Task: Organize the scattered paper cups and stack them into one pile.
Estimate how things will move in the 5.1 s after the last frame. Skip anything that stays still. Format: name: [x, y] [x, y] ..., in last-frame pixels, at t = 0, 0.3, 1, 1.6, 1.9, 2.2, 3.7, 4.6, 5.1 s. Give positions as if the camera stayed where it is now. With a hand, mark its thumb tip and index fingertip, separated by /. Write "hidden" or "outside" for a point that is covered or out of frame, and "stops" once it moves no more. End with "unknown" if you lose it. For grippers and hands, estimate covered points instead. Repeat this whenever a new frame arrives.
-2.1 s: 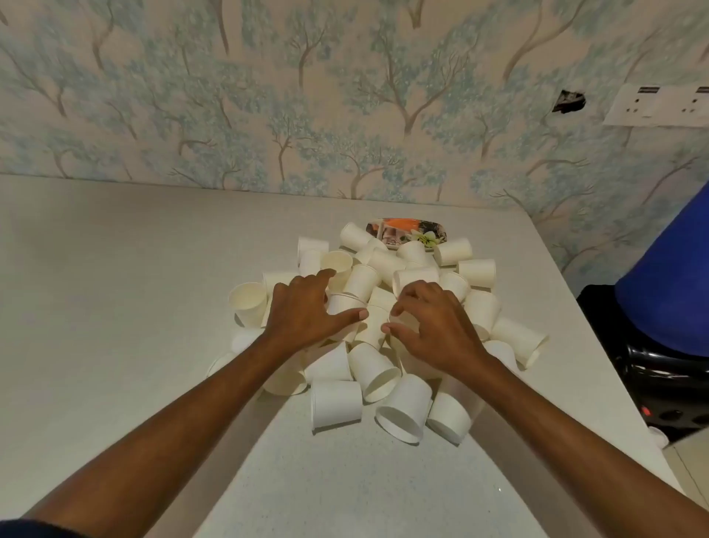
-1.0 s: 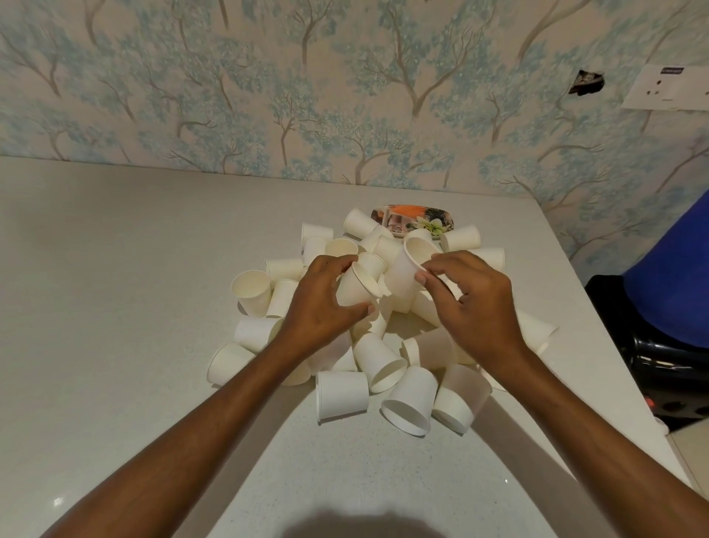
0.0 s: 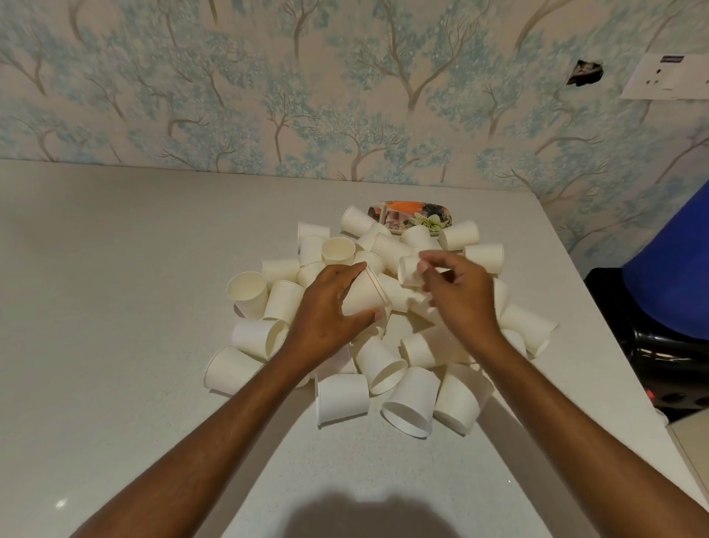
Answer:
stack of white paper cups: [363, 295] [364, 294] [365, 292] [377, 295] [382, 301] [380, 308] [386, 312] [401, 311] [412, 313]
white paper cup: [415, 271] [422, 271] [396, 266] [395, 285] hidden hidden hidden hidden hidden
white paper cup: [429, 348] [429, 348] [429, 348] [429, 348] [429, 348] [429, 348] [421, 299] hidden hidden
white paper cup: [530, 329] [530, 329] [530, 329] [530, 329] [530, 329] [530, 329] [530, 329] [530, 329] [544, 330]
left hand: [378, 311]/[358, 263] [376, 310]/[357, 262] [378, 308]/[358, 262] [390, 317]/[372, 266] [394, 323]/[377, 270] [389, 329]/[374, 276] [396, 337]/[384, 281] [407, 335]/[395, 280] [419, 337]/[409, 283]
right hand: [429, 263]/[427, 251] [449, 258]/[456, 255] [416, 266]/[415, 256] [406, 285]/[399, 278] [412, 292]/[404, 283] [451, 304]/[450, 310] [442, 289]/[440, 288] [517, 301]/[529, 285] [533, 327]/[551, 307]

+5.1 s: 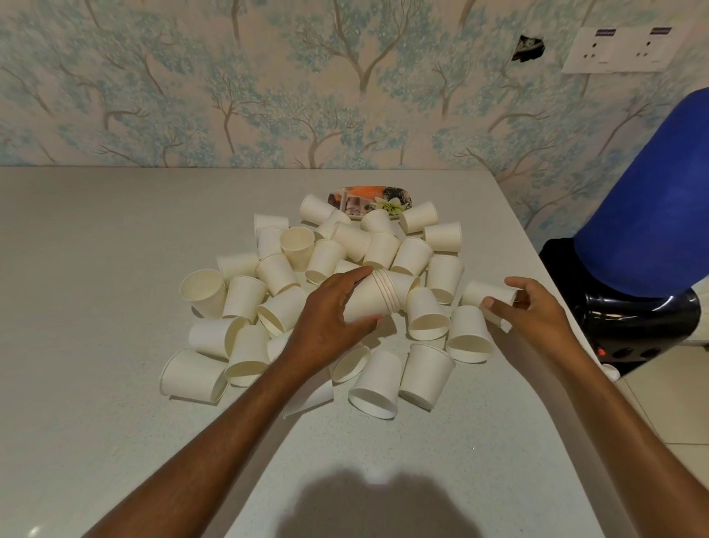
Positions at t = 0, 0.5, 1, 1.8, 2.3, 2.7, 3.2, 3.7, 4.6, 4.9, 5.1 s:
stack of white paper cups: [371, 297] [379, 297] [389, 301] [396, 300] [399, 303] [404, 306] [418, 313] [383, 299] [375, 302] [385, 310] [391, 308]
white paper cup: [490, 302] [476, 272] [412, 297] hidden hidden hidden hidden hidden hidden hidden hidden
white paper cup: [469, 334] [469, 334] [469, 334] [471, 335] [486, 336] [480, 293] [447, 310] hidden hidden hidden hidden
white paper cup: [427, 314] [427, 314] [427, 314] [427, 314] [427, 314] [427, 314] [427, 314] [427, 314] [443, 290] [429, 295] [422, 301]
left hand: [379, 320]/[367, 267] [389, 319]/[376, 265] [401, 324]/[388, 268] [400, 323]/[390, 268] [403, 325]/[392, 272] [408, 328]/[401, 274] [421, 336]/[417, 278] [385, 324]/[375, 267] [380, 327]/[369, 271] [392, 335]/[381, 276] [396, 335]/[384, 275]
right hand: [490, 300]/[506, 279] [481, 267]/[487, 245] [420, 282]/[416, 260] [456, 341]/[460, 286] [495, 319]/[479, 305] [479, 294]/[474, 262] [443, 299]/[429, 267] [443, 294]/[445, 269] [459, 274]/[455, 260] [435, 281]/[431, 267] [421, 284]/[418, 272]

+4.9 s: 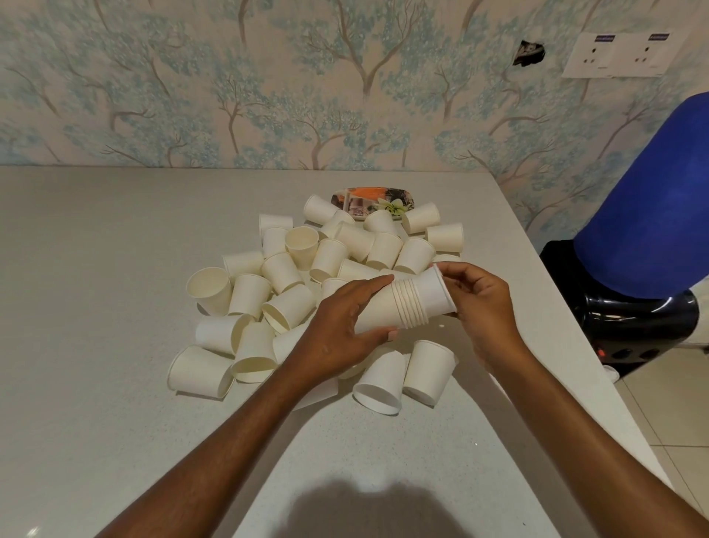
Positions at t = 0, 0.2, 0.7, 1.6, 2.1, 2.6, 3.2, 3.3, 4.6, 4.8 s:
stack of white paper cups: [390, 307] [396, 306] [379, 307] [376, 307] [390, 312] [385, 310] [449, 298] [458, 298] [389, 287] [367, 282]
white paper cup: [429, 372] [429, 372] [429, 372] [455, 321] [437, 288] [413, 296] hidden hidden hidden hidden
white paper cup: [381, 383] [381, 383] [381, 383] [381, 383] [381, 383] [381, 383] [381, 383] [383, 381] [354, 288] [339, 286]
left hand: [396, 332]/[385, 274] [401, 332]/[389, 273] [382, 332]/[372, 276] [379, 331]/[368, 277] [396, 336]/[385, 279] [396, 336]/[382, 279] [406, 382]/[388, 296] [402, 401]/[402, 318] [375, 295]/[334, 263] [361, 295]/[334, 262]
right hand: [439, 280]/[435, 265] [425, 283]/[422, 270] [433, 304]/[425, 301] [474, 292]/[475, 304] [456, 277]/[448, 261] [406, 293]/[406, 265] [463, 283]/[473, 266] [471, 282]/[481, 265] [396, 269]/[411, 252] [372, 264]/[384, 245]

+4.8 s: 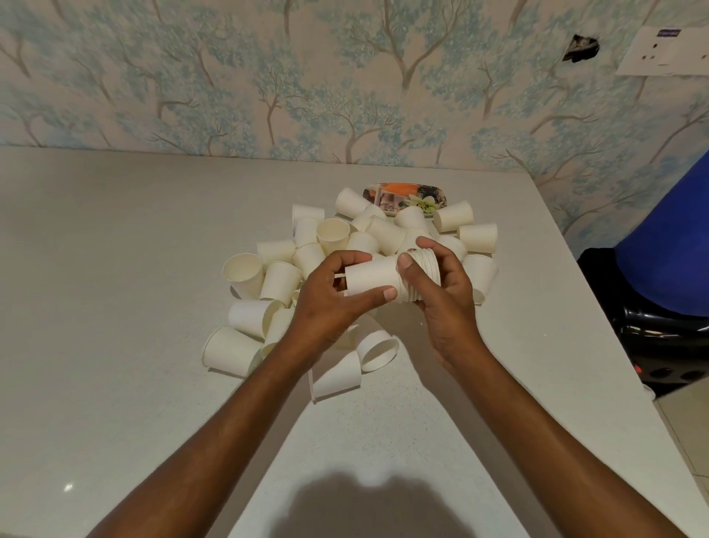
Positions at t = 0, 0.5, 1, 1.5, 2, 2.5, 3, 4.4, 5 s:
stack of white paper cups: [399, 276] [327, 276] [268, 286] [285, 287] [345, 284] [367, 272] [355, 267] [376, 281] [389, 283]
white paper cup: [373, 345] [373, 345] [368, 342] [377, 314] [384, 246] [389, 261] hidden hidden hidden
white paper cup: [424, 284] [424, 284] [424, 284] [424, 284] [424, 284] [424, 284] [424, 284] [417, 261] [410, 271]
left hand: [393, 289]/[367, 254] [360, 285]/[336, 234] [285, 270]/[268, 242] [299, 269]/[285, 241] [370, 295]/[353, 245] [391, 292]/[375, 236] [377, 277]/[359, 219] [395, 302]/[382, 250] [407, 305]/[394, 251]
right hand: [405, 259]/[417, 241] [343, 249]/[337, 230] [366, 368]/[352, 317] [386, 288]/[377, 281] [401, 234]/[394, 217] [392, 249]/[385, 237] [412, 269]/[419, 241] [402, 253]/[403, 234] [410, 244]/[409, 235]

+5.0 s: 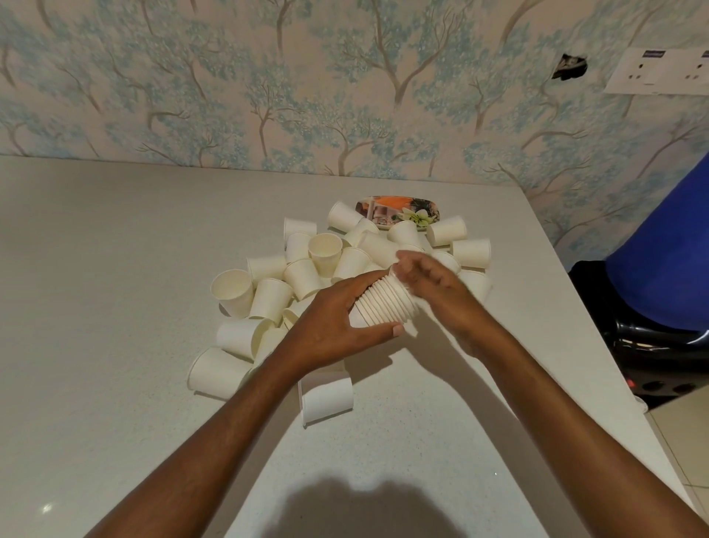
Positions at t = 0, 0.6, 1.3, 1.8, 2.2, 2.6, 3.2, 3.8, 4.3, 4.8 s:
stack of white paper cups: [382, 304] [381, 302] [393, 300] [393, 284] [391, 280] [390, 276] [392, 278] [399, 282] [408, 277] [413, 272]
white paper cup: [475, 285] [471, 304] [426, 269] [412, 271] hidden hidden hidden hidden hidden hidden
white paper cup: [445, 262] [445, 262] [445, 262] [445, 262] [445, 262] [438, 270] [440, 253] [424, 259] [427, 263] hidden
left hand: [400, 327]/[387, 270] [398, 325]/[382, 269] [413, 321]/[396, 269] [414, 299]/[397, 257] [415, 295]/[390, 250] [412, 290]/[385, 247] [414, 293]/[388, 250] [425, 295]/[401, 251] [431, 291]/[414, 239] [432, 286]/[411, 234]
right hand: [403, 264]/[403, 253] [454, 287]/[481, 283] [431, 256]/[424, 242] [397, 278]/[397, 250] [431, 265]/[438, 250] [423, 293]/[449, 254] [435, 275]/[450, 237] [439, 255]/[425, 259] [419, 262]/[406, 260] [482, 239]/[500, 245]

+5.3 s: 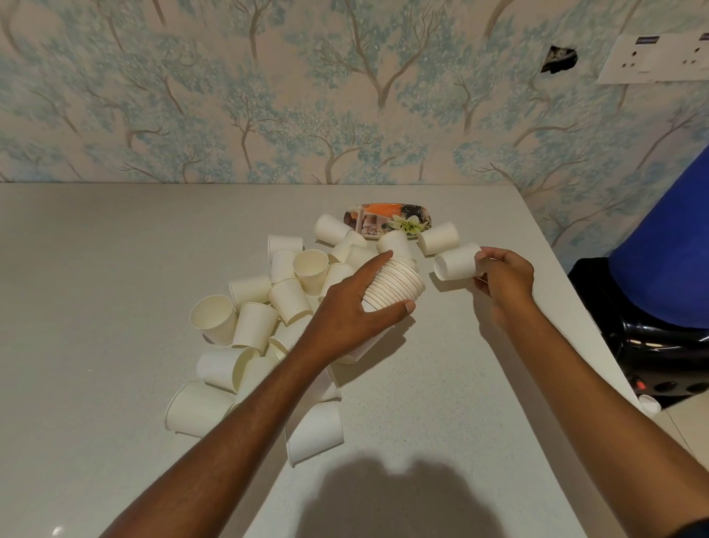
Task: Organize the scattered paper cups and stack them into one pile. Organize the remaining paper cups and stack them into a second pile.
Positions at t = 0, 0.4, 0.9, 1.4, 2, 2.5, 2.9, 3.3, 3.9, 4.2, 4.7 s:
stack of white paper cups: [390, 289] [394, 293] [387, 286] [373, 267] [377, 228] [377, 179] [375, 179] [373, 197] [369, 200] stops
white paper cup: [459, 263] [428, 256] [405, 259] hidden hidden hidden hidden hidden hidden hidden hidden
left hand: [410, 303]/[387, 249] [416, 305]/[390, 252] [411, 294]/[384, 244] [388, 243]/[376, 229] [368, 193]/[389, 213] [363, 155]/[378, 175] [365, 142]/[378, 183] [366, 162]/[373, 189] [358, 159]/[356, 185] [341, 149]/[342, 173] [332, 192]/[337, 200]
right hand: [477, 261]/[478, 253] [446, 251]/[443, 242] [417, 258]/[413, 252] [368, 316]/[390, 230] [374, 247]/[396, 201] [389, 151]/[374, 169] [387, 145]/[374, 180] [381, 161]/[374, 202] [377, 167]/[374, 201] [393, 159]/[397, 185] [434, 254]/[430, 220]

